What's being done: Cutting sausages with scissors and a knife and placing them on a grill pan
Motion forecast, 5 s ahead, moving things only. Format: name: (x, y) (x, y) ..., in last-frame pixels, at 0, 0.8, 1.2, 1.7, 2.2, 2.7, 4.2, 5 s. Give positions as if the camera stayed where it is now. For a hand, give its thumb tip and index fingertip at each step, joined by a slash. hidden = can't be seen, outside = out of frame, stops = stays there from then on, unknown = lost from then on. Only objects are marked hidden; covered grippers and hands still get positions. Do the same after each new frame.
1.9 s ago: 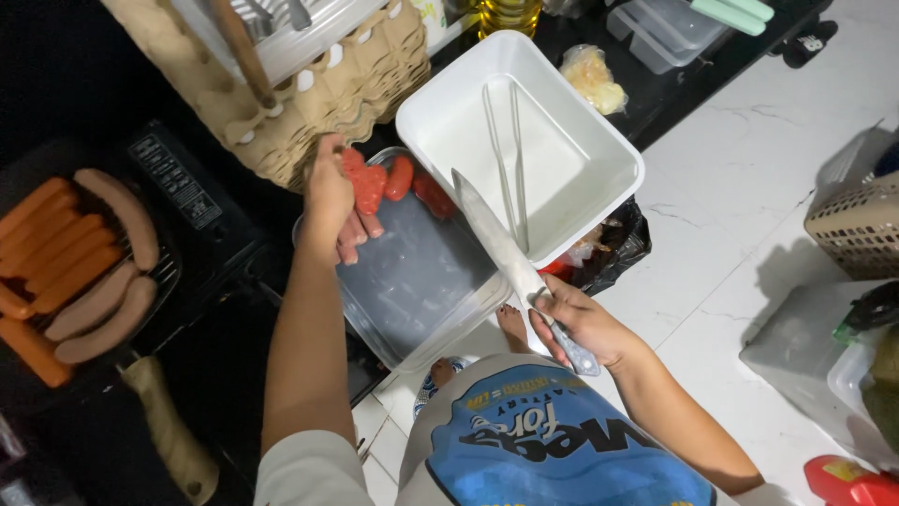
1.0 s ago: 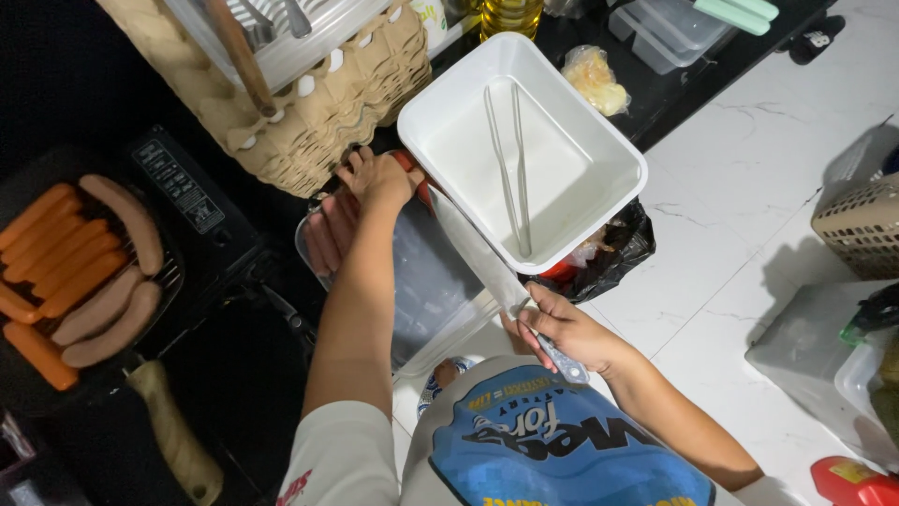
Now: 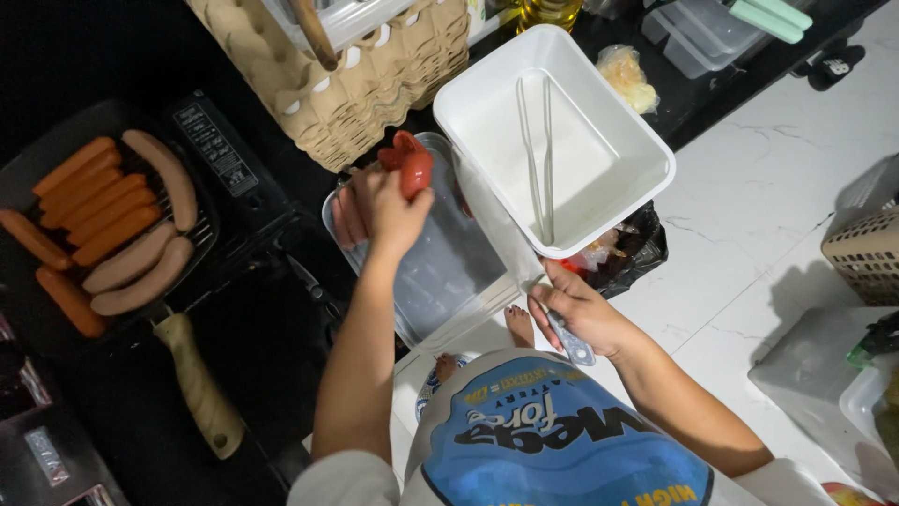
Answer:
large kitchen knife: (520, 263) (459, 273) (462, 275) (465, 276) (462, 233) (467, 258) (449, 231) (449, 222)
short red sausage: (416, 171) (398, 228) (401, 234) (404, 239) (454, 254) (437, 238) (434, 222) (443, 228)
left hand: (426, 190)/(407, 174) (358, 211)/(388, 199) (367, 209)/(390, 199) (361, 213)/(387, 198) (448, 234)/(452, 225) (415, 212)/(423, 206) (409, 202)/(401, 200) (412, 207)/(412, 208)
right hand: (531, 290)/(525, 292) (481, 317)/(486, 310) (488, 317)/(486, 313) (490, 319)/(493, 317) (477, 287)/(488, 276) (480, 313)/(491, 300) (475, 281)/(488, 269) (472, 277)/(487, 263)

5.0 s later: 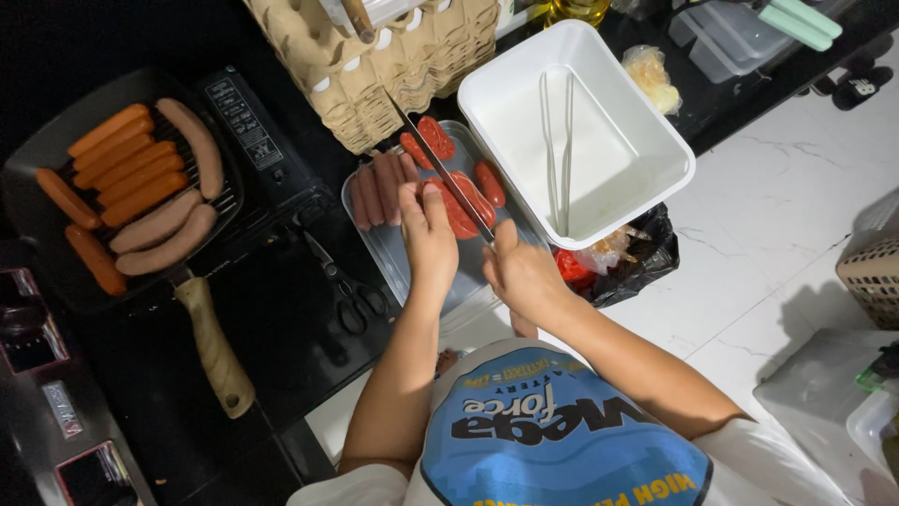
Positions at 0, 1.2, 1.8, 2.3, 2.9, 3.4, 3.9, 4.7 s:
large kitchen knife: (465, 205) (577, 227) (572, 227) (552, 231) (482, 248) (505, 244) (493, 241) (484, 186)
short red sausage: (461, 205) (447, 152) stops
short red sausage: (489, 184) (489, 184) (473, 187) (461, 190) (429, 198) (431, 190) (445, 200) (471, 209)
left hand: (431, 186)/(430, 188) (419, 144)/(409, 130) (499, 198)/(476, 174) (470, 203)/(457, 193) (398, 179)/(431, 176) (401, 181)/(418, 170) (426, 193)/(425, 174) (474, 222)/(459, 203)
right hand: (484, 261)/(500, 248) (596, 256)/(572, 239) (588, 259)/(569, 242) (564, 265)/(548, 259) (501, 291)/(504, 287) (515, 286)/(521, 274) (502, 288)/(511, 281) (485, 249)/(497, 239)

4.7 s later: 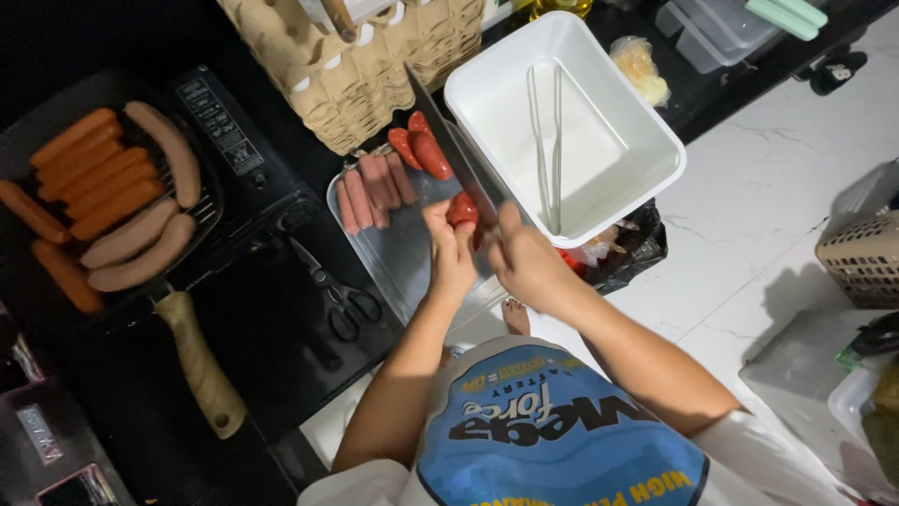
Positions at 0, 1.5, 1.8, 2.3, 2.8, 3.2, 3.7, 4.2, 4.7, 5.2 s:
large kitchen knife: (475, 188) (465, 194) (467, 199) (465, 199) (465, 213) (471, 219) (468, 213) (470, 209) (476, 223) (470, 210)
short red sausage: (462, 212) (457, 182) (456, 179) (461, 195) (453, 200) (461, 206) (462, 207) (467, 209) (456, 205) (464, 217)
left hand: (465, 224)/(449, 205) (438, 174)/(436, 160) (433, 170)/(437, 157) (453, 179)/(444, 182) (431, 180)/(421, 176) (428, 184)/(425, 181) (421, 183)/(420, 181) (431, 194)/(429, 191) (437, 201)/(427, 186) (452, 215)/(439, 200)
right hand: (478, 253)/(490, 242) (482, 251)/(496, 241) (485, 258)/(501, 247) (479, 246)/(493, 238) (480, 258)/(493, 247) (484, 266)/(498, 253) (481, 261)/(498, 250) (485, 258)/(502, 249) (494, 271)/(509, 262) (483, 263)/(501, 255)

